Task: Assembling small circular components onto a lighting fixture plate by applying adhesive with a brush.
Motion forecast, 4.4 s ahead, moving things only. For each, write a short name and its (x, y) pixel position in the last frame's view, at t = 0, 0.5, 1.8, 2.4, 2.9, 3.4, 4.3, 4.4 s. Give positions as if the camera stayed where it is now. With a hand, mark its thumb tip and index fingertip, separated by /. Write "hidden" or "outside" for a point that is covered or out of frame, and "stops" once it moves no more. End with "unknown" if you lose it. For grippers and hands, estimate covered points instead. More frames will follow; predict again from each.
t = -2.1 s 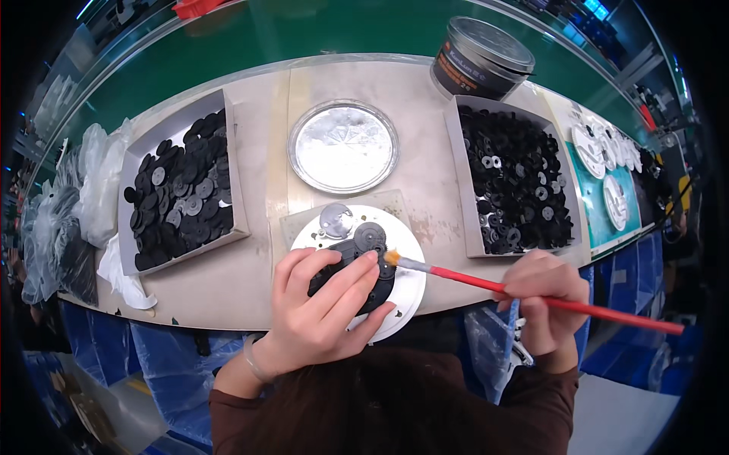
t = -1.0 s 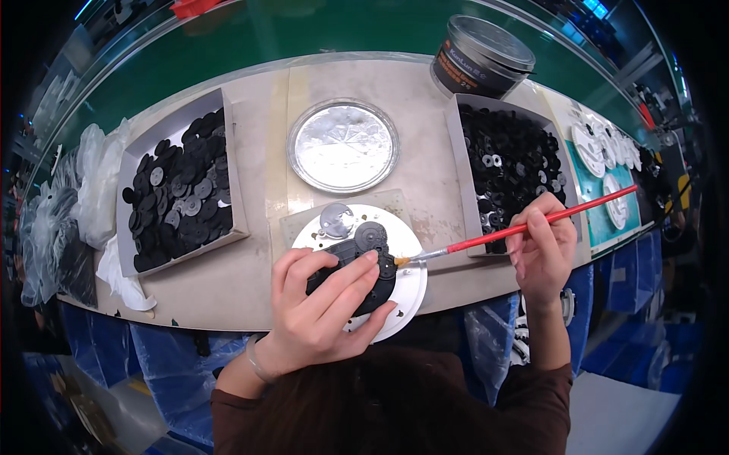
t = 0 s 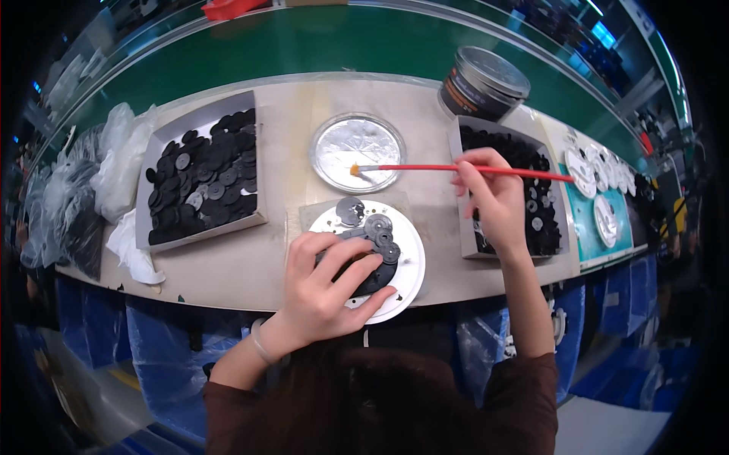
red-handled paintbrush: (465, 168) (455, 184) (439, 177) stops
white round plate with black mechanism: (364, 260) (359, 194) (237, 41) stops
white round plate with black mechanism: hidden hidden hidden hidden (554, 328) (489, 249) (371, 246) (370, 250)
left hand: (380, 285)/(371, 260) (358, 205)/(334, 186) (265, 58)/(270, 56) (190, 182)/(194, 186) (231, 195)/(230, 205) (352, 249)/(355, 227) (387, 286)/(367, 262) (385, 286)/(364, 260)
right hand: (467, 165)/(460, 163) (527, 195)/(527, 182) (575, 292)/(574, 287) (508, 321)/(505, 318) (544, 329)/(543, 337) (535, 281)/(531, 252) (432, 226)/(426, 206) (426, 225)/(419, 203)

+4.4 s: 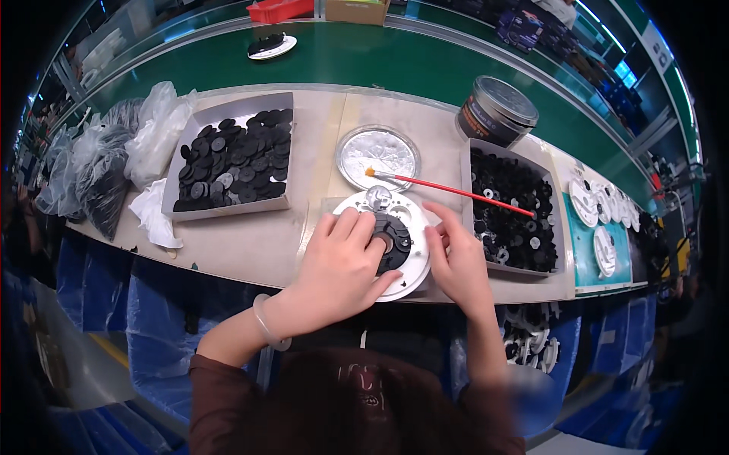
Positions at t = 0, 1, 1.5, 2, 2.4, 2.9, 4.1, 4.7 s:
white round plate with black mechanism: (380, 243) (373, 253) (372, 256) (375, 256) (374, 253) (373, 253) (373, 254) (365, 250)
large black gear disc: hidden hidden hidden (262, 115) (399, 221) (391, 218) stops
left hand: (390, 277)/(374, 250) (397, 281)/(377, 264) (398, 282)/(378, 265) (398, 280)/(381, 262) (392, 280)/(381, 246) (389, 278)/(388, 233) (382, 273)/(382, 232) (371, 271)/(375, 232)
right hand: (433, 228)/(428, 209) (351, 163)/(342, 149) (267, 168)/(266, 163) (271, 125)/(282, 127) (407, 220)/(413, 235) (399, 215)/(409, 228) (544, 215)/(542, 207) (515, 201)/(518, 200)

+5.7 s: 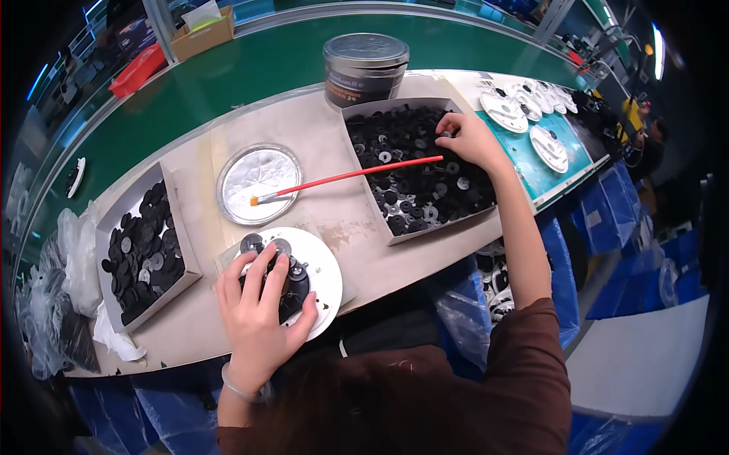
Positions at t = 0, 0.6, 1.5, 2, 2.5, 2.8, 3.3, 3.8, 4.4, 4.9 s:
small black gear: hidden (465, 125) (297, 270) (298, 261) (295, 269) stops
left hand: (298, 297)/(282, 261) (303, 297)/(282, 262) (312, 297)/(279, 269) (314, 297)/(282, 272) (313, 297)/(282, 272) (314, 299)/(291, 268) (311, 300)/(292, 274) stops
right hand: (440, 143)/(443, 134) (468, 128)/(460, 123) (304, 257)/(296, 247) (303, 253)/(300, 246) (297, 262)/(298, 255) (342, 189)/(359, 199) (403, 199)/(403, 189) (414, 193)/(409, 188) (406, 209)/(405, 198) (407, 204)/(410, 197)

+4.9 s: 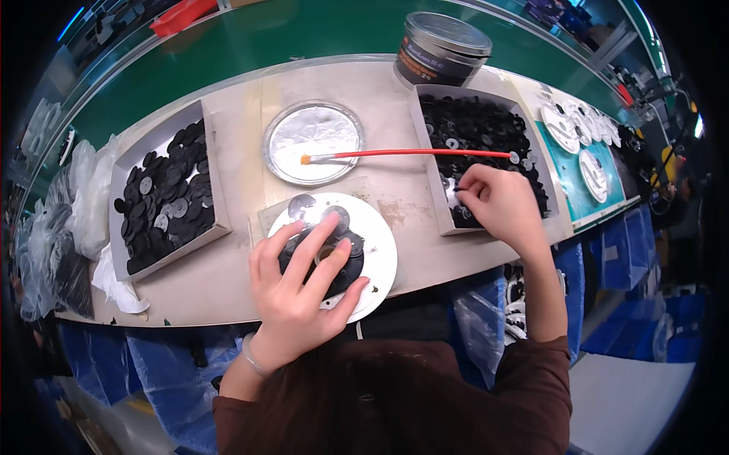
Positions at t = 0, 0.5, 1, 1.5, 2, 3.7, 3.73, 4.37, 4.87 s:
red-handled paintbrush: (408, 151) (408, 151) (408, 151) (408, 153) (390, 84) (444, 113) (449, 119) (489, 262) (505, 232)
small black gear: (459, 193) (354, 228) (350, 232) hidden hidden hidden hidden hidden hidden
right hand: (465, 197)/(469, 191) (358, 226)/(368, 232) (357, 223)/(386, 226) (484, 165)/(484, 145) (353, 107)/(353, 102) (469, 91)/(460, 105) (477, 97)/(467, 110) (489, 277)/(488, 262) (523, 225)/(508, 225)

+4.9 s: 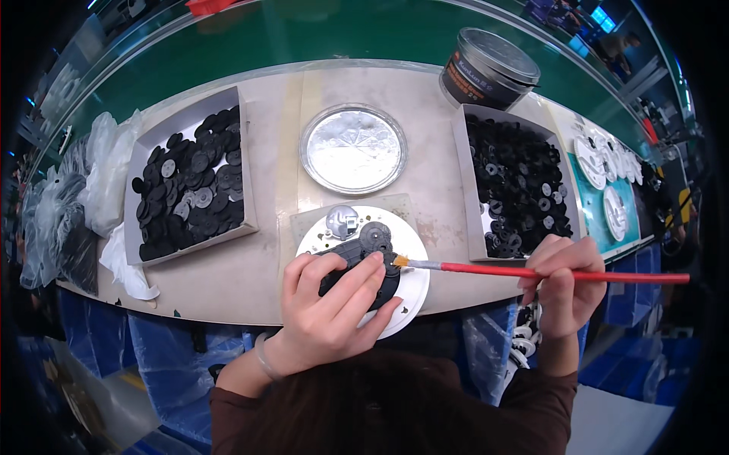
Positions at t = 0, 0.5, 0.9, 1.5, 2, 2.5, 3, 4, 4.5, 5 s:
red-handled paintbrush: (540, 273) (527, 230) (516, 234) (519, 231) (478, 173) (466, 177) stops
white round plate with black mechanism: (363, 272) (359, 274) (359, 273) (357, 272) (366, 262) (333, 97) (297, 41) (231, 36) stops
left hand: (379, 298)/(377, 272) (376, 298)/(374, 272) (375, 299)/(374, 273) (373, 297)/(373, 272) (380, 300)/(367, 283) (328, 94)/(314, 83) (292, 46)/(286, 49) (287, 277)/(291, 279) (317, 295)/(311, 302) (310, 286)/(313, 290)
right hand: (558, 269)/(542, 265) (555, 220)/(543, 227) (543, 208)/(532, 225) (552, 203)/(541, 218) (514, 167)/(496, 167) (563, 228)/(558, 197) (571, 293)/(565, 281) (509, 287)/(504, 283) (520, 273)/(517, 265) (573, 310)/(566, 297)

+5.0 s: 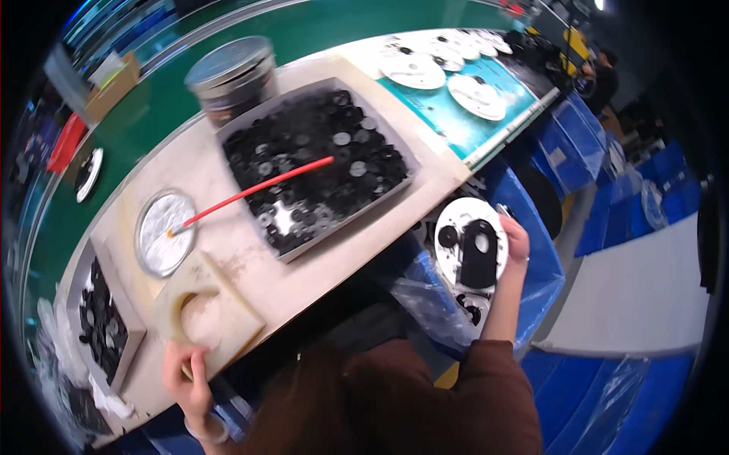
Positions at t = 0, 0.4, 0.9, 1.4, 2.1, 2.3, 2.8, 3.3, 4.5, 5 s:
white round plate with black mechanism: (472, 245) (204, 310) (203, 312) (207, 326) (212, 322) (214, 321) (206, 324) stops
large black gear disc: hidden hidden hidden hidden hidden (120, 311) (194, 290) stops
left hand: (195, 351)/(200, 353) (186, 338)/(165, 328) (229, 326)/(205, 312) (237, 331)/(215, 331) (242, 327)/(219, 321) (244, 326)/(220, 322) (238, 329)/(198, 315) (237, 332)/(197, 301) (232, 331)/(195, 302) (231, 333)/(195, 302)
right hand: (497, 219)/(480, 212) (254, 300)/(235, 269) (244, 271)/(221, 243) (244, 273)/(221, 260) (134, 319)/(132, 306) (125, 305)/(126, 295) (196, 277)/(215, 280) (199, 280)/(219, 278) (196, 280)/(209, 274) (303, 103)/(311, 109)

